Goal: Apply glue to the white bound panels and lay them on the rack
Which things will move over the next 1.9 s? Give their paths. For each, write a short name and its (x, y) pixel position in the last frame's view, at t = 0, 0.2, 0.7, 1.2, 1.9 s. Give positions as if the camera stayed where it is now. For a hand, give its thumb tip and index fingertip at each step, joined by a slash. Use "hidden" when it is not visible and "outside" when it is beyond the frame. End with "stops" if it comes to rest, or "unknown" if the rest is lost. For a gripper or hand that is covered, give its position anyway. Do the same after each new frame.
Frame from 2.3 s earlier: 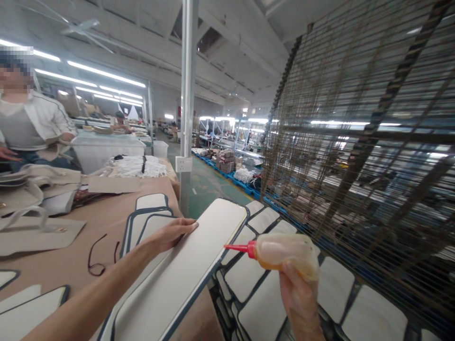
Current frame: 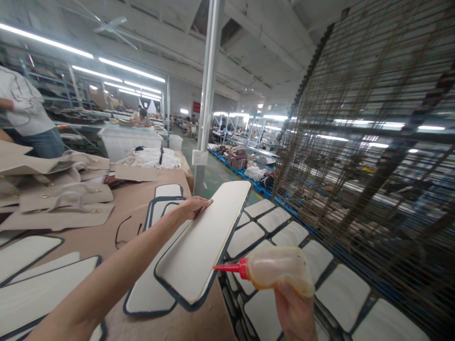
glue squeeze bottle with red nozzle: (276, 269) (272, 273) (289, 228) (287, 251) (271, 265)
white panel with dark binding: (204, 241) (205, 239) (223, 251) (226, 250) (228, 250)
left hand: (218, 202)/(214, 206) (218, 202)/(213, 205) (234, 213)/(228, 216) (235, 217)/(235, 214) (235, 217)/(236, 213)
right hand: (279, 274)/(287, 250) (275, 283)/(281, 257) (291, 231)/(303, 223) (287, 257)/(298, 244) (278, 265)/(289, 243)

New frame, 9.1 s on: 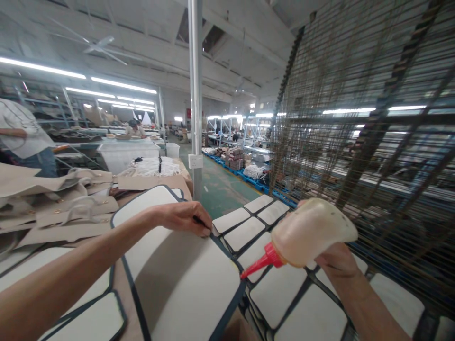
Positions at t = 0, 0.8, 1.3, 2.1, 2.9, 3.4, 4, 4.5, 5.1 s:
glue squeeze bottle with red nozzle: (307, 234) (284, 231) (273, 233) (268, 243) (268, 246) (263, 236) (250, 224) (231, 224) (208, 229)
white panel with dark binding: (178, 275) (151, 281) (142, 283) (132, 280) (129, 276) (138, 272) (151, 273) (137, 278) (122, 284)
left hand: (215, 240)/(199, 244) (187, 234)/(173, 239) (179, 232)/(167, 238) (172, 231)/(160, 237) (165, 225)/(157, 233) (162, 226)/(157, 229) (154, 230)/(152, 238) (141, 233)/(140, 240) (136, 225)/(133, 231)
right hand: (306, 239)/(305, 209) (287, 238)/(293, 209) (273, 240)/(276, 211) (268, 252)/(270, 222) (265, 253)/(274, 222) (262, 242)/(273, 221) (248, 228)/(261, 211) (229, 226)/(241, 212) (207, 230)/(217, 222)

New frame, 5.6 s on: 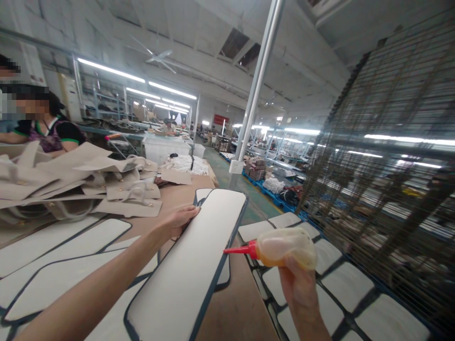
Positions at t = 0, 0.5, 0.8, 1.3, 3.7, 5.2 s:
glue squeeze bottle with red nozzle: (283, 248) (282, 258) (280, 262) (275, 268) (255, 255) (301, 276)
white panel with dark binding: (192, 265) (195, 261) (194, 257) (194, 249) (219, 216) (201, 234)
left hand: (204, 211)/(203, 213) (207, 206)/(205, 209) (206, 205)/(203, 209) (200, 203)/(201, 206) (199, 226)/(204, 224) (218, 209)/(213, 212)
right hand: (286, 251)/(291, 237) (285, 263)/(291, 239) (283, 269)/(284, 242) (277, 275)/(285, 245) (266, 257)/(259, 251) (309, 279)/(300, 269)

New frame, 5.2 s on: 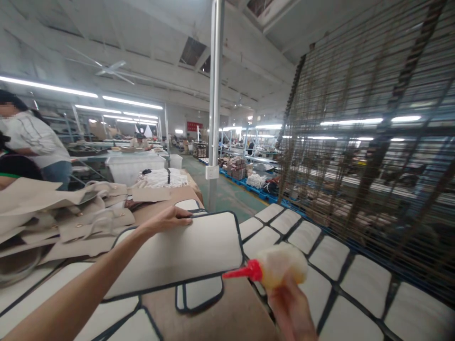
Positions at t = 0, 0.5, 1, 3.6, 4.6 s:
glue squeeze bottle with red nozzle: (279, 266) (286, 229) (286, 233) (268, 243) (259, 250)
white panel with dark binding: (176, 254) (170, 262) (163, 272) (182, 282) hidden
right hand: (285, 268)/(278, 260) (289, 232)/(293, 215) (288, 238)/(288, 220) (268, 245)/(275, 231) (259, 252)/(266, 236)

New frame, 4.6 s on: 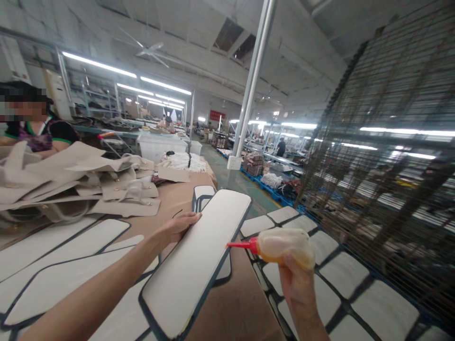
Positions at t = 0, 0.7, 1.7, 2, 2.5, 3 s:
glue squeeze bottle with red nozzle: (283, 246) (275, 261) (289, 234) (292, 237) (296, 223) (308, 225)
white panel with dark binding: hidden (198, 251) (216, 258) (218, 255) (222, 253) (224, 247)
right hand: (285, 248)/(292, 235) (276, 266)/(280, 246) (289, 237)/(301, 225) (294, 241)/(304, 231) (296, 231)/(308, 222) (309, 232)/(318, 224)

